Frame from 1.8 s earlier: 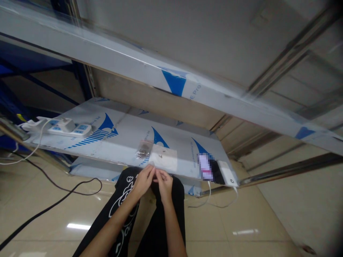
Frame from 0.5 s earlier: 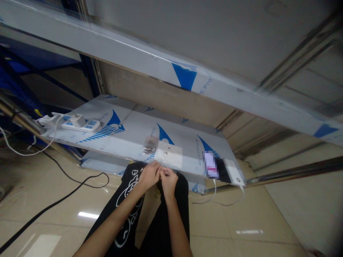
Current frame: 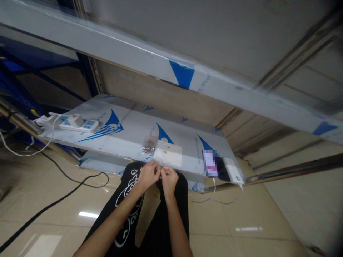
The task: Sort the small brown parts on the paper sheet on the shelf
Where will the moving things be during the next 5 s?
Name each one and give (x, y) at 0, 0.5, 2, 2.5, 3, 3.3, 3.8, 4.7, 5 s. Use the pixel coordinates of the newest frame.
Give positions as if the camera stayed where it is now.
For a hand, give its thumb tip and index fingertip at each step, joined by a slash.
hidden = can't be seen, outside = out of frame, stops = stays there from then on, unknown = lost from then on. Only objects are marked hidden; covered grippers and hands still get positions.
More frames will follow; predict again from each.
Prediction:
small clear zip bag: (161, 167) (161, 167) (159, 166) (162, 166) (161, 162) (155, 158) stops
small brown parts: (165, 151) (165, 151) (165, 151) (165, 151) (165, 151) (165, 151) (164, 151) (157, 155) hidden
left hand: (159, 167)/(159, 170) (159, 168)/(159, 170) (157, 170)/(160, 164) (159, 171)/(167, 159) (162, 164)/(164, 158) (160, 158)/(158, 155) (160, 161)/(162, 156) (156, 161)/(159, 155) (158, 159)/(159, 155)
right hand: (163, 167)/(161, 168) (160, 168)/(160, 166) (158, 168)/(157, 166) (160, 169)/(163, 169) (169, 162)/(165, 162) (170, 154)/(169, 153) (167, 153)/(166, 152) (159, 161)/(159, 159) (161, 155)/(159, 155)

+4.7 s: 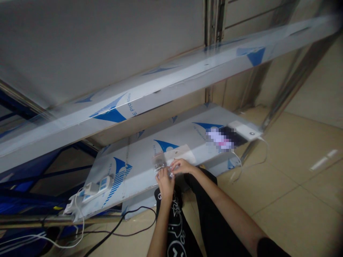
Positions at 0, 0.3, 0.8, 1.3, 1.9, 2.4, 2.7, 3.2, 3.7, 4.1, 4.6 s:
right hand: (172, 174)/(171, 171) (171, 167)/(170, 167) (176, 161)/(175, 158) (174, 161)/(173, 161) (170, 171)/(171, 169) (169, 163)/(169, 167) (177, 158)/(176, 153) (177, 159)/(176, 154) (178, 157)/(177, 157) (170, 163)/(171, 162) (169, 168)/(169, 169)

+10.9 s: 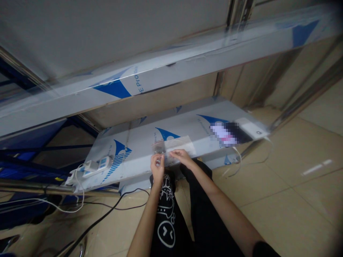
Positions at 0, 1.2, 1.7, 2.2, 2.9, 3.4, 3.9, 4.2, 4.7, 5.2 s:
small clear zip bag: (165, 158) (164, 164) (155, 147) (155, 146) (159, 147) (154, 150) (150, 151) stops
pile of clear bags with brown parts: (159, 148) (159, 148) (159, 148) (159, 148) (162, 149) (155, 153) (151, 154) (150, 155) stops
left hand: (163, 157)/(164, 158) (163, 162)/(161, 160) (156, 144)/(154, 143) (156, 146)/(147, 139) (164, 150)/(155, 144) (156, 154)/(149, 149) (153, 152)/(142, 147) (152, 155)/(143, 149) (147, 154)/(141, 150) (165, 164)/(166, 157)
right hand: (170, 153)/(169, 156) (165, 163)/(166, 163) (169, 156)/(168, 157) (171, 155)/(168, 156) (172, 156)/(169, 157) (171, 158)/(169, 158) (171, 160)/(168, 160) (171, 160)/(168, 160) (173, 162)/(171, 162) (175, 153)/(172, 154)

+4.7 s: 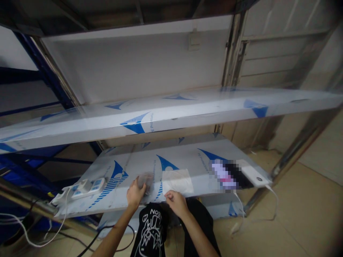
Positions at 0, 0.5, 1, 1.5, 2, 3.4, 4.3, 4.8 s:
left hand: (144, 183)/(139, 177) (159, 197)/(162, 189) (162, 198)/(162, 193) (172, 202)/(174, 197) (169, 196)/(172, 198) (164, 197)/(165, 203) (161, 195)/(161, 204) (160, 194)/(163, 200)
right hand: (169, 198)/(166, 197) (171, 186)/(168, 187) (175, 186)/(175, 186) (170, 189)/(172, 194) (170, 195)/(169, 195) (166, 194)/(165, 197) (162, 199)/(161, 200) (161, 200)/(161, 196)

